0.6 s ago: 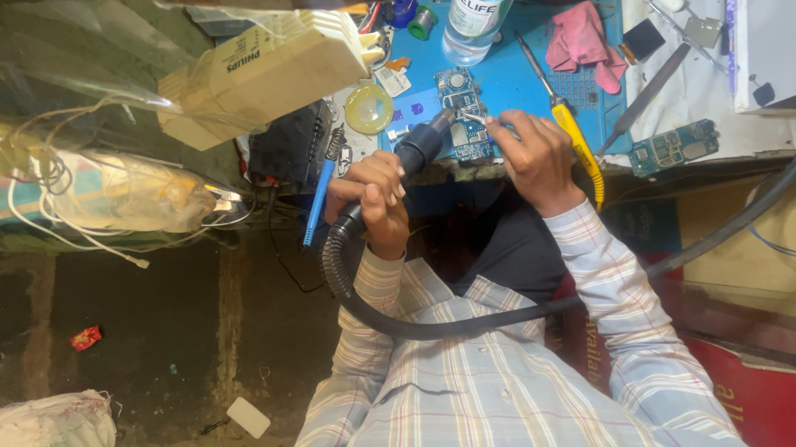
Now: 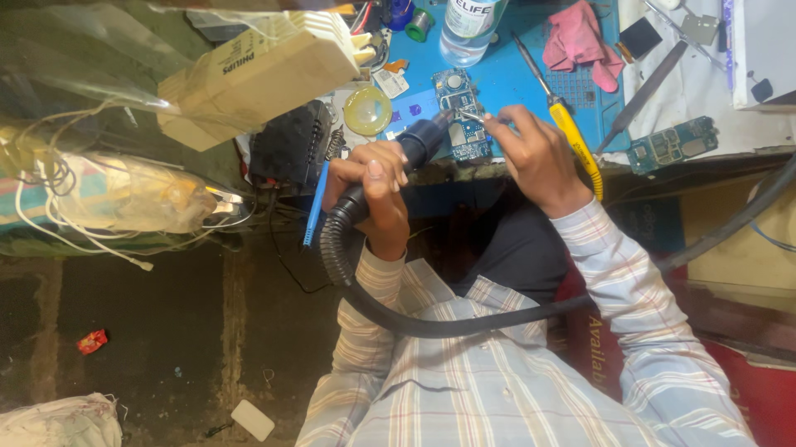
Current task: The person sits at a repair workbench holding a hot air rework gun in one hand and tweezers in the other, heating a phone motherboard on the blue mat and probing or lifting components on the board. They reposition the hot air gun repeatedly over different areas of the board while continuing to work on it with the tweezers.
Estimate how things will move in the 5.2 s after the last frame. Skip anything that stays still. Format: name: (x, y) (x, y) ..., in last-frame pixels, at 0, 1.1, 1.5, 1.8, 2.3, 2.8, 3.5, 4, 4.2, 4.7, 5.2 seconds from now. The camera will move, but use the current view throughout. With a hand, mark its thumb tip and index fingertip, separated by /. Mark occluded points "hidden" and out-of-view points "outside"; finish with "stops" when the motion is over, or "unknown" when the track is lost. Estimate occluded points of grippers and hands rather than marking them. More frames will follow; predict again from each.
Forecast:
black hot air gun with hose: (400, 161) (404, 163) (393, 160) (393, 159) (398, 154) (398, 150) (404, 149) (405, 149) (406, 148) (406, 147) (401, 144)
left hand: (377, 164)/(372, 180) (385, 175)/(378, 190) (382, 189)/(374, 198) (369, 176)/(364, 187) (379, 171)/(374, 185) (384, 161)/(380, 177) (399, 153)/(392, 171) (398, 158)/(391, 175) (400, 158)/(393, 175) (401, 159)/(394, 176) (394, 151)/(388, 172)
right hand: (501, 136)/(488, 119) (500, 141)/(492, 123) (493, 130)/(490, 112) (488, 125)/(484, 107) (470, 147)/(471, 128) (494, 141)/(485, 119) (496, 124)/(492, 108) (496, 137)/(494, 123) (495, 138)/(492, 121) (499, 150)/(487, 127) (515, 146)/(497, 124)

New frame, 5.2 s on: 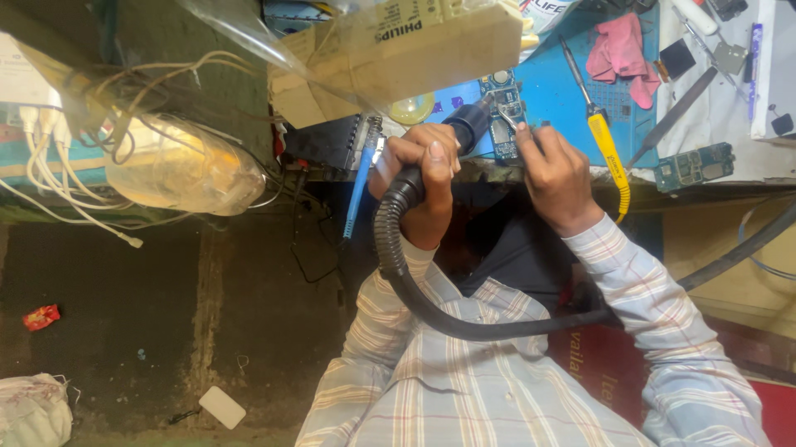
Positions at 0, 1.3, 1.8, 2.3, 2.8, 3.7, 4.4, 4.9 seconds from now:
metal tweezers: (514, 125) (520, 118) (557, 104) (516, 119) (515, 118) (522, 122) (506, 125) (503, 116)
left hand: (440, 146)/(428, 167) (435, 131)/(427, 151) (432, 128)/(424, 151) (430, 131)/(422, 153) (426, 132)/(421, 154) (421, 129)/(415, 153) (428, 133)/(420, 157) (421, 129)/(414, 153)
right hand: (534, 151)/(521, 128) (532, 136)/(526, 119) (563, 126)/(559, 110) (532, 134)/(528, 122) (530, 134)/(526, 120) (527, 131)/(527, 115) (513, 141)/(513, 126) (509, 132)/(509, 117)

